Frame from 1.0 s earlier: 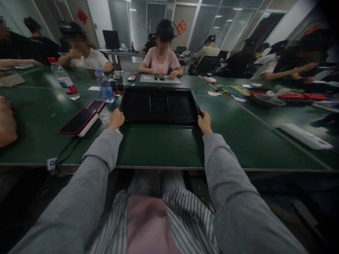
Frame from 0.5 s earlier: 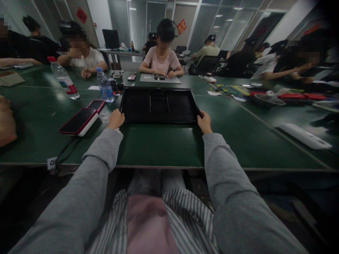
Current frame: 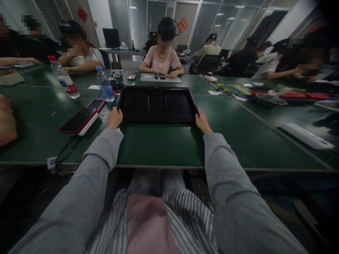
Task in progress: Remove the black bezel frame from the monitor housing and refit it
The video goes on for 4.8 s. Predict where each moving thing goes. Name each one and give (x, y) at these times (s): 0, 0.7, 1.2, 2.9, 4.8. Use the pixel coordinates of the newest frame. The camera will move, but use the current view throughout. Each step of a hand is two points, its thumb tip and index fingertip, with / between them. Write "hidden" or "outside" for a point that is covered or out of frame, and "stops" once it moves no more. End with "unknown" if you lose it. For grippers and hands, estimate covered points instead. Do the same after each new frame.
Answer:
black bezel frame: (157, 104) (155, 104) (155, 103) (158, 107) (267, 93)
black monitor housing panel: (157, 104) (157, 104) (157, 104) (158, 109) (249, 113)
left hand: (130, 111)/(127, 109) (130, 112)/(125, 108) (142, 110)/(138, 103) (129, 108)/(126, 106) (130, 109)/(128, 107)
right hand: (204, 113)/(207, 108) (197, 114)/(204, 109) (196, 113)/(203, 105) (205, 114)/(206, 108) (264, 125)/(290, 122)

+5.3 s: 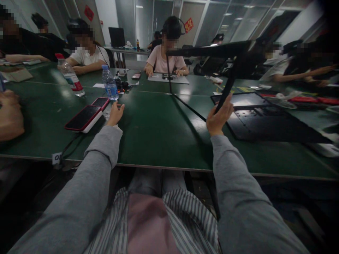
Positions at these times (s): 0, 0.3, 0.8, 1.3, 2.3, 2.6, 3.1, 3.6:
black bezel frame: (204, 78) (165, 87) (157, 107) stops
left hand: (134, 104)/(128, 100) (135, 102)/(125, 96) (131, 111)/(131, 113) (132, 112)/(132, 113) (133, 111)/(131, 112) stops

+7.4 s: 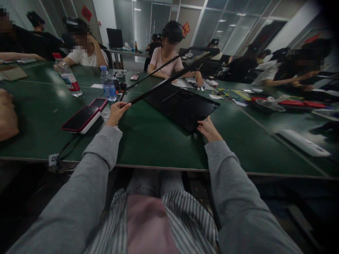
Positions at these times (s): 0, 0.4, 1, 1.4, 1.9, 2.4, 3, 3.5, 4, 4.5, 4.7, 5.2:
black bezel frame: (165, 75) (165, 89) (161, 103) (160, 104) (160, 105) (160, 106) (160, 106) (161, 106) (159, 105) stops
black monitor housing panel: (181, 105) (160, 107) stops
left hand: (143, 103)/(138, 106) (145, 109)/(139, 108) (146, 118)/(140, 116) (144, 112)/(140, 115) (133, 112)/(130, 109) (131, 112)/(129, 110) (133, 112)/(128, 109) (134, 110)/(130, 112) (132, 109)/(129, 111) (131, 109)/(129, 109) (131, 108)/(128, 105) (141, 112)/(142, 108)
right hand: (207, 121)/(216, 111) (216, 112)/(214, 110) (206, 115)/(207, 110) (206, 119)/(207, 113) (207, 117)/(207, 112) (205, 115)/(206, 112) (207, 116)/(208, 112) (207, 116)/(209, 112) (206, 117)/(209, 112) (201, 117)/(207, 111) (203, 118)/(210, 110) (201, 118)/(200, 115)

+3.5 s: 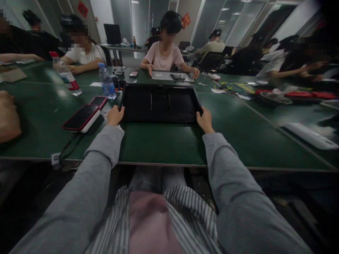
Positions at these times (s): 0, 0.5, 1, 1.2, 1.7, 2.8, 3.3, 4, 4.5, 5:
left hand: (133, 108)/(129, 109) (131, 106)/(128, 108) (130, 107)/(128, 107) (130, 106)/(127, 102) (140, 110)/(141, 106) (135, 110)/(129, 101) (135, 110)/(129, 100) (135, 110)/(129, 101) (135, 110)/(129, 101) (137, 108)/(128, 99)
right hand: (208, 111)/(210, 107) (207, 112)/(210, 107) (202, 113)/(207, 107) (204, 113)/(211, 105) (201, 113)/(200, 110) (198, 114)/(195, 110) (199, 114)/(196, 110) (199, 114)/(196, 111) (199, 114)/(196, 110) (199, 113)/(198, 106)

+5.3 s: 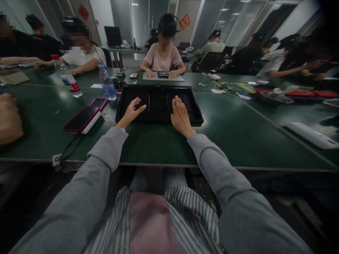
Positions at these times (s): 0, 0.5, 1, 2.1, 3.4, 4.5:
left hand: (157, 106)/(151, 96) (170, 113)/(169, 106) (169, 109)/(167, 101) (173, 126)/(177, 110) (174, 126)/(177, 110) (167, 104)/(169, 103)
right hand: (182, 115)/(182, 100) (158, 119)/(154, 103) (156, 118)/(158, 100) (163, 110)/(161, 103) (162, 107)/(159, 104) (161, 117)/(155, 101)

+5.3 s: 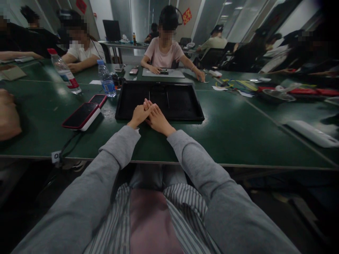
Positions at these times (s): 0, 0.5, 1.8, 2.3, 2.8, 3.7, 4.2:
black bezel frame: (159, 100) (158, 100) (186, 99) (237, 103) (246, 108) (204, 77) (160, 86)
black monitor housing panel: (159, 102) (158, 101) (186, 100) (236, 104) (245, 110) stops
left hand: (165, 104)/(162, 109) (135, 103)/(131, 98) (122, 108)/(123, 109) unknown
right hand: (156, 119)/(152, 103) (205, 107)/(207, 99) (229, 111)/(231, 105) (265, 125)/(286, 123) (252, 116)/(264, 106) (231, 101)/(246, 87) unknown

